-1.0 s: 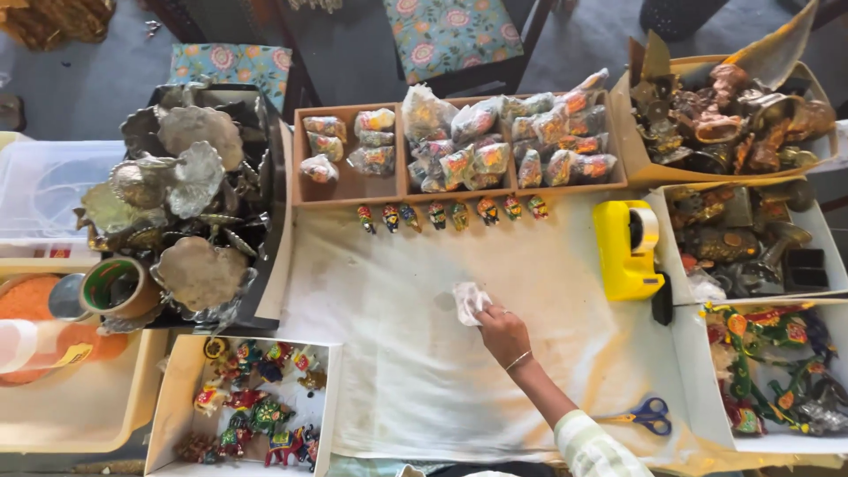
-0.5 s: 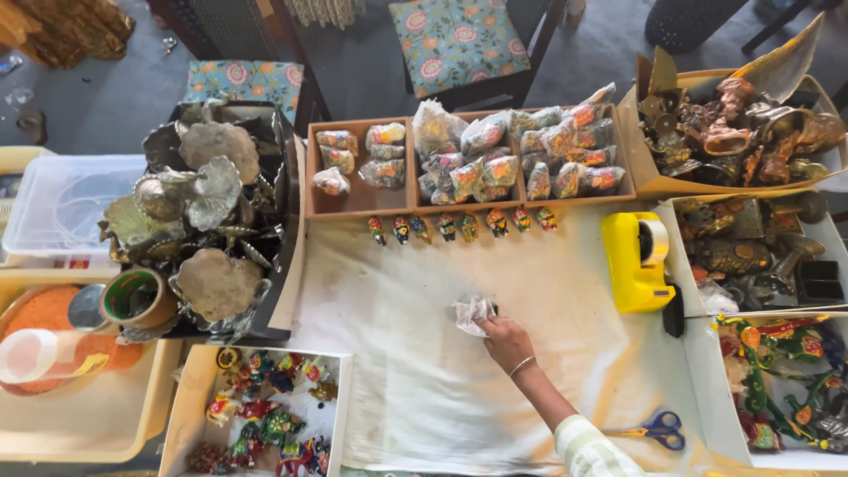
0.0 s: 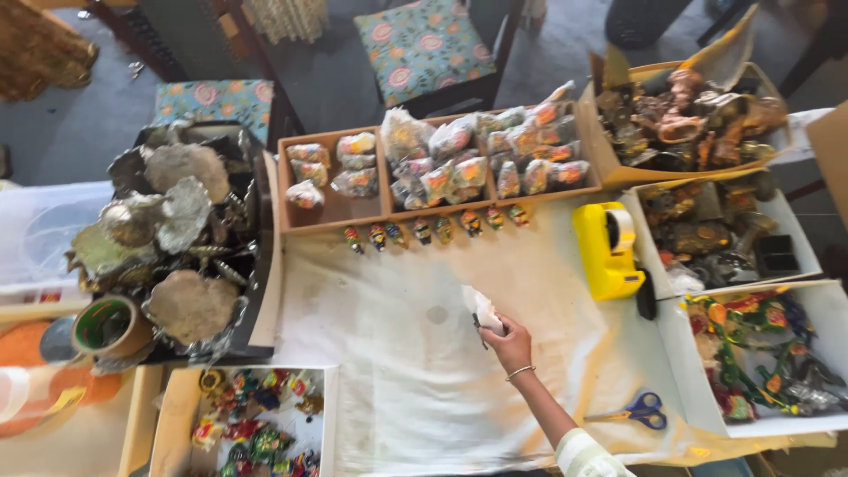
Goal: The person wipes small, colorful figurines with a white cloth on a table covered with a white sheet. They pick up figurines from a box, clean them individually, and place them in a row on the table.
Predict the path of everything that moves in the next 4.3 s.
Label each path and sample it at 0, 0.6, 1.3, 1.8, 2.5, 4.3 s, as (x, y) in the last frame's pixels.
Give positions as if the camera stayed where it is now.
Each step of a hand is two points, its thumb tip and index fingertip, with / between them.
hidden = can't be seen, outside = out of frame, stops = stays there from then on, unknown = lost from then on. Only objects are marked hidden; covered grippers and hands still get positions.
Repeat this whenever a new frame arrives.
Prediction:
crumpled white cloth: (482, 310) (460, 311) (488, 338) (498, 338) (487, 347) (472, 366)
small blue-green figurine: (478, 325) (471, 321) (462, 316) (472, 310) (567, 247) (534, 229)
right hand: (482, 332)/(490, 316) (480, 333)/(476, 315) (508, 370)/(503, 362) (518, 375)/(512, 358) (515, 389)/(514, 368) (503, 428)/(499, 413)

